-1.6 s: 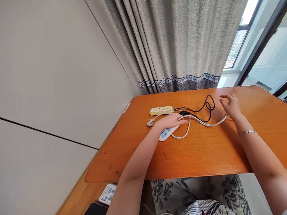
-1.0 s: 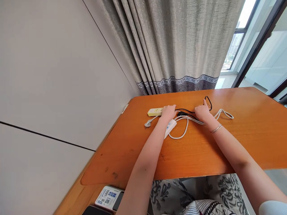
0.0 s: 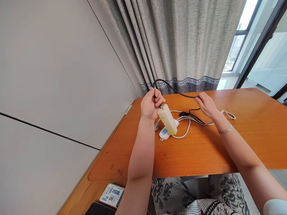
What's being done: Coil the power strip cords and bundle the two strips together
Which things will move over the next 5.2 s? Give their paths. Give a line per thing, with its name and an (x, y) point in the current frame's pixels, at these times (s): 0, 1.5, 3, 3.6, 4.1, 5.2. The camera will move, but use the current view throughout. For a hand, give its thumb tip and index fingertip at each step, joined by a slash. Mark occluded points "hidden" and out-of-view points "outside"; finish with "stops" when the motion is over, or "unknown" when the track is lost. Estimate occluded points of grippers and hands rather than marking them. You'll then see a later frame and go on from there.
yellow power strip with black cord: (167, 119) (184, 144) (170, 124) (181, 138) (184, 143) (178, 138)
left hand: (153, 82)/(155, 97) (184, 95)/(177, 112) (149, 89)/(161, 99) (184, 107)/(186, 116) (191, 102)/(186, 118) (175, 90)/(173, 108)
right hand: (195, 98)/(195, 100) (197, 97)/(191, 100) (187, 113)/(183, 111) (195, 115)/(188, 112) (191, 106)/(189, 99) (188, 108)/(186, 109)

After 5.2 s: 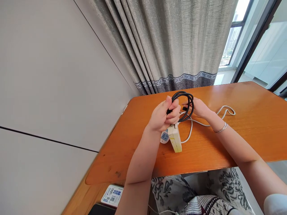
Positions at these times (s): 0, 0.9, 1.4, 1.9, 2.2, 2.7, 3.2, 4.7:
yellow power strip with black cord: (175, 137) (179, 126) (181, 129) (185, 134) (179, 142) (185, 139) (176, 132) (188, 97)
left hand: (168, 87)/(167, 107) (169, 99)/(172, 104) (181, 112)/(183, 117) (163, 88)/(169, 107) (165, 90)/(172, 104) (178, 91)/(184, 91) (150, 80)/(155, 86) (175, 97)/(180, 95)
right hand: (184, 105)/(183, 107) (180, 109)/(183, 114) (180, 103)/(177, 101) (184, 101)/(182, 90) (192, 85)/(191, 101) (192, 86)/(189, 99) (176, 129)/(173, 119) (187, 100)/(186, 92)

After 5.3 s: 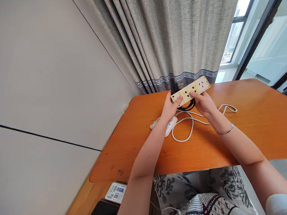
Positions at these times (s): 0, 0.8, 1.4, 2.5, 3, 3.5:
yellow power strip with black cord: (191, 91) (191, 92) (183, 99) (186, 98) (185, 100) (185, 97)
left hand: (183, 95)/(178, 92) (169, 95)/(175, 100) (158, 96)/(166, 96) (156, 95)/(168, 106) (160, 95)/(171, 103) (160, 95)/(172, 102)
right hand: (189, 92)/(192, 89) (190, 93)/(191, 92) (180, 102)/(182, 99) (182, 99)/(183, 101) (184, 101)/(185, 100) (184, 99)/(186, 99)

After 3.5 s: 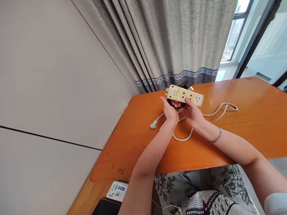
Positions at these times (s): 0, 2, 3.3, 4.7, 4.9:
yellow power strip with black cord: (185, 96) (235, 86) stops
white and blue power strip with white cord: (163, 125) (163, 125) (169, 128) hidden (172, 122)
left hand: (159, 93)/(172, 101) (191, 113)/(190, 111) (181, 114)/(181, 113) (194, 108)/(202, 99) (184, 100)/(182, 81)
right hand: (184, 97)/(186, 97) (239, 82)/(240, 84) (188, 113)/(188, 111) (188, 109)/(187, 108) (184, 110)/(181, 106)

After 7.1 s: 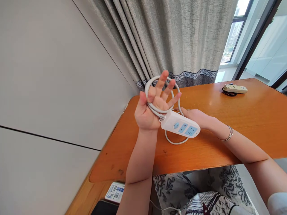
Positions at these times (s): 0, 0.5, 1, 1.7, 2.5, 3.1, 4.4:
white and blue power strip with white cord: (180, 125) (166, 114) (176, 129) (188, 138) (181, 149) (182, 137) (179, 132)
left hand: (145, 91)/(170, 87) (147, 96)/(155, 80) (187, 106)/(183, 114) (188, 99)/(185, 104) (178, 109)/(176, 121) (165, 107)/(167, 114) (157, 104)/(162, 112)
right hand: (179, 122)/(177, 115) (187, 111)/(179, 108) (182, 122)/(180, 108) (184, 99)/(192, 104) (176, 111)/(183, 118) (177, 114)/(180, 116) (187, 122)/(181, 119)

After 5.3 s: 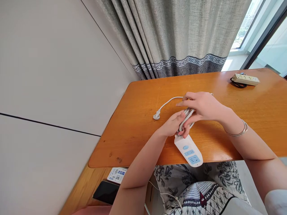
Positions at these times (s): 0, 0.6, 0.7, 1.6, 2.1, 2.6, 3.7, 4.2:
white and blue power strip with white cord: (188, 150) (183, 135) (181, 126) (174, 112) (179, 111) (182, 124) (172, 118) (170, 108)
left hand: (186, 112)/(190, 125) (159, 95)/(163, 109) (152, 89)/(159, 105) (168, 106)/(170, 104) (175, 108)/(175, 109) (174, 117)/(180, 120) (110, 92)/(131, 107) unknown
right hand: (182, 124)/(178, 106) (185, 102)/(183, 102) (185, 107)/(181, 99) (185, 128)/(178, 123) (183, 131)/(169, 124) (188, 114)/(182, 111) (189, 107)/(181, 92) (172, 139)/(171, 131)

